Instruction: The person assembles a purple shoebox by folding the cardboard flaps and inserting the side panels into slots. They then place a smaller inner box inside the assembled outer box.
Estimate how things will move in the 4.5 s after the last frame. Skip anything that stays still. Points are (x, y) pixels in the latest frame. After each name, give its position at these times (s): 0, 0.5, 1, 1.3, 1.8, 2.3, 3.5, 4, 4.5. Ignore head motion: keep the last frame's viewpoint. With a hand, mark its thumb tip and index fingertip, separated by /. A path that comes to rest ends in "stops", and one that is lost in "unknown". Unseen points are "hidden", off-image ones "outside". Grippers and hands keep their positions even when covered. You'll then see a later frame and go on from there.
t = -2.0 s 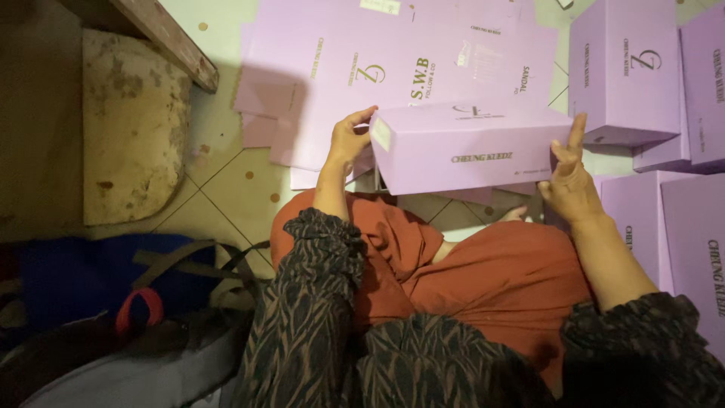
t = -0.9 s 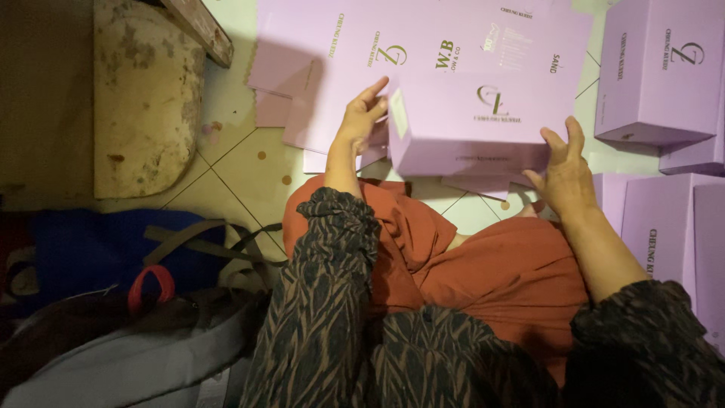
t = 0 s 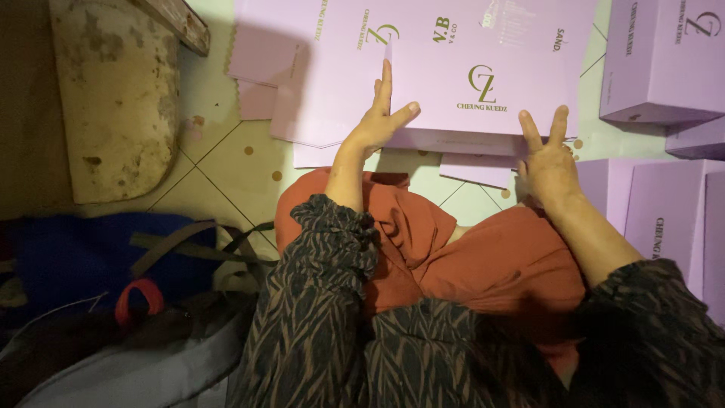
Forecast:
assembled purple shoebox: (478, 96) (482, 86) (502, 94) (519, 69) (588, 6) outside outside stops
purple and brown cardboard box blank: (413, 25) (413, 25) (413, 25) (413, 25) (413, 25) (441, 21) (425, 20) outside outside
left hand: (416, 109)/(386, 65) (417, 113)/(383, 70) (414, 112)/(377, 76) (407, 91)/(370, 74) (405, 72)/(391, 51) (425, 130)/(416, 92) (392, 111)/(414, 88) (432, 86)/(425, 109) (419, 91)/(419, 106)
right hand: (524, 166)/(524, 114) (519, 177)/(519, 117) (505, 173)/(521, 109) (565, 96)/(582, 93) (644, 64)/(610, 87) outside (461, 164)/(463, 122) (494, 92)/(491, 88) (456, 133)/(465, 98)

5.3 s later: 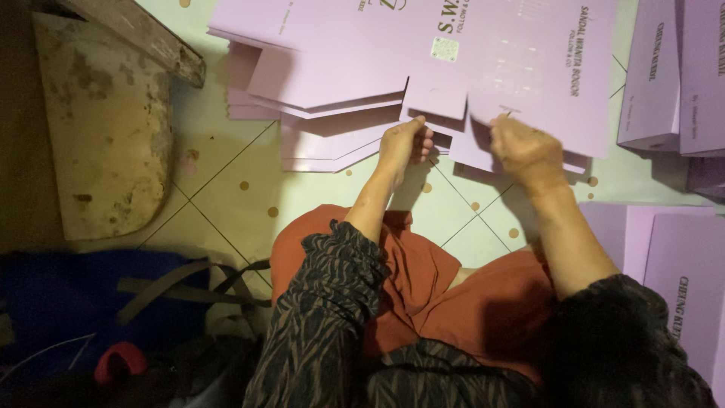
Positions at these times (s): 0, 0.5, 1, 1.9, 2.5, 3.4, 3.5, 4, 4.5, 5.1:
purple and brown cardboard box blank: (431, 25) (489, 25) (559, 26) (404, 71) (397, 76) (390, 82) (389, 80) (396, 84) (400, 85) (406, 75)
purple printed cardboard box blank: (413, 113) (409, 59) (461, 186) stops
left hand: (421, 119)/(428, 136) (412, 112)/(421, 117) (400, 101)/(398, 88) (257, 136)/(227, 92) (440, 166)/(448, 138) (430, 193)/(445, 137) (429, 196)/(445, 138) (430, 162)/(429, 159) (430, 159)/(415, 130) (455, 159)/(431, 169)

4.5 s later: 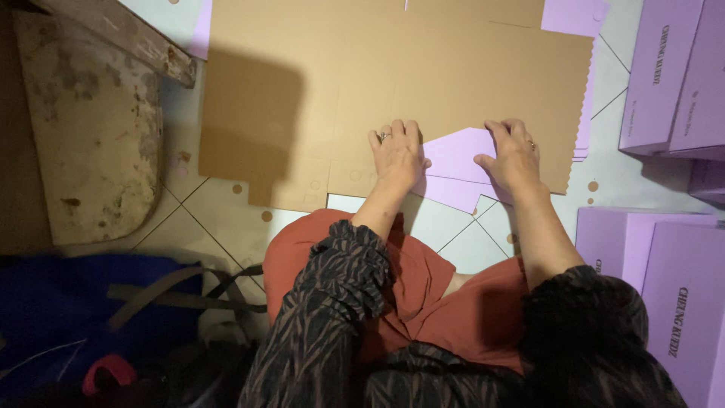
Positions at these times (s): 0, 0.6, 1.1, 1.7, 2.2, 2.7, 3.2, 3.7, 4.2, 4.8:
purple and brown cardboard box blank: (397, 91) (400, 76) (385, 84) (464, 93) (454, 73) (447, 74) (456, 75) (467, 67) (474, 61) (481, 55)
left hand: (427, 162)/(412, 133) (453, 164)/(427, 173) (470, 170)/(470, 168) (388, 130)/(392, 96) (399, 127)/(376, 94) (397, 129)/(367, 97) (446, 178)/(430, 110) (397, 187)/(412, 166) (382, 162)/(398, 149) (399, 134)/(387, 113)
right hand: (477, 162)/(491, 125) (507, 132)/(518, 126) (535, 153)/(538, 148) (626, 131)/(621, 137) (533, 158)/(535, 115) (495, 170)/(495, 132) (548, 142)/(560, 106) (555, 196)/(532, 152) (558, 176)/(545, 155) (528, 139)/(544, 136)

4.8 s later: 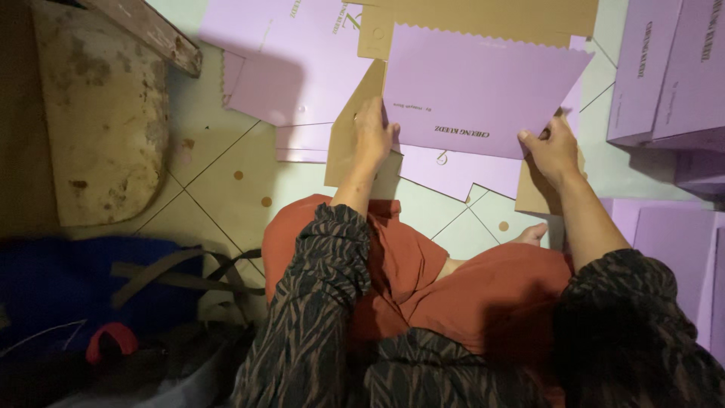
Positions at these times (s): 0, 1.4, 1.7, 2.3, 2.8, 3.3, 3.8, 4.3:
purple and brown cardboard box blank: (476, 51) (461, 67) (461, 70) (461, 72) (452, 66) (421, 66) (425, 62) (432, 68)
left hand: (396, 126)/(385, 106) (417, 143)/(390, 65) (419, 152)/(401, 103) (397, 128)/(401, 132) (427, 135)/(442, 120) (423, 123)/(417, 123) (419, 120)/(407, 118) (434, 154)/(436, 154)
right hand: (521, 133)/(537, 131) (500, 158)/(567, 65) (499, 174)/(517, 106) (503, 158)/(507, 154) (519, 178)/(536, 125) (553, 200)/(536, 162) (569, 126)/(573, 121) (516, 135)/(520, 109)

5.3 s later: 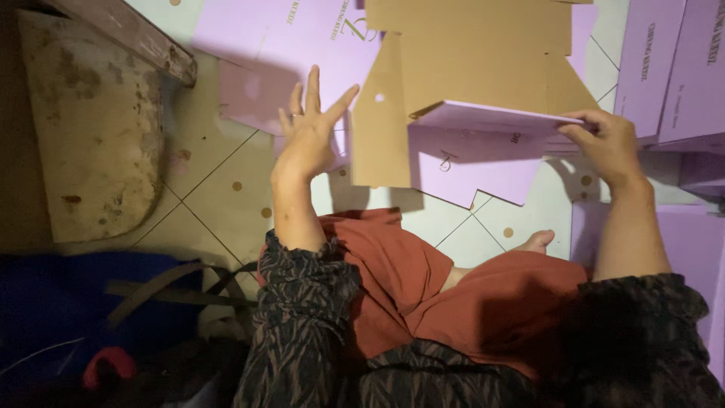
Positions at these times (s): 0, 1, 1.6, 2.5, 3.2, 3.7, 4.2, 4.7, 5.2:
purple and brown cardboard box blank: (476, 62) (477, 60) (472, 64) (470, 68) (424, 74) (428, 95) stops
left hand: (323, 145)/(359, 87) (394, 102)/(373, 110) (371, 108)/(357, 112) (436, 164)/(437, 160) (366, 111)/(342, 105) (398, 136)/(370, 105) (379, 130)/(374, 106) (376, 134)/(374, 107) (374, 142)/(373, 107)
right hand: (562, 133)/(565, 121) (559, 146)/(557, 136) (554, 156)/(549, 145) (507, 173)/(517, 130) (475, 198)/(457, 193) (421, 240)/(411, 234) (454, 190)/(435, 163) (516, 108)/(542, 88) (499, 111)/(502, 106)

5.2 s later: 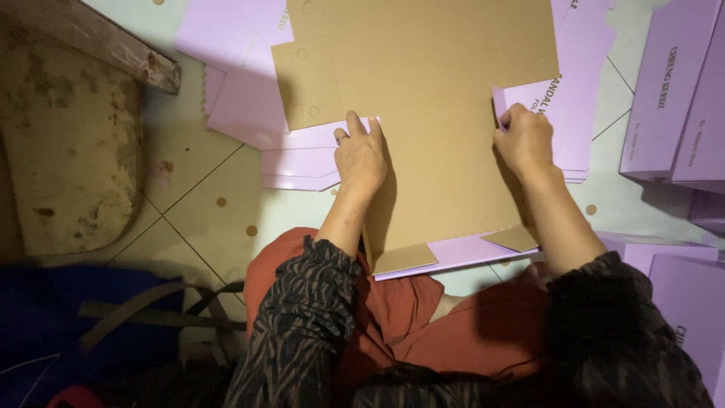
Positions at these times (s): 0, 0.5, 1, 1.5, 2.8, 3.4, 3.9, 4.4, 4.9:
purple and brown cardboard box blank: (431, 108) (427, 110) (429, 113) (466, 90) (443, 93) (447, 91) (457, 57) (521, 37) (559, 53)
left hand: (369, 156)/(369, 119) (367, 158)/(368, 121) (484, 262)/(504, 230) (394, 176)/(395, 174) outside (421, 190)/(432, 181) (437, 135)/(461, 124) (465, 87)/(482, 92) (294, 22)/(320, 13)
right hand: (502, 127)/(506, 122) (480, 137)/(492, 131) (538, 131)/(550, 104) (604, 157)/(614, 137) (564, 136)/(559, 149) (541, 148)/(568, 128) (585, 145)/(573, 112) (683, 139)/(687, 98) outside

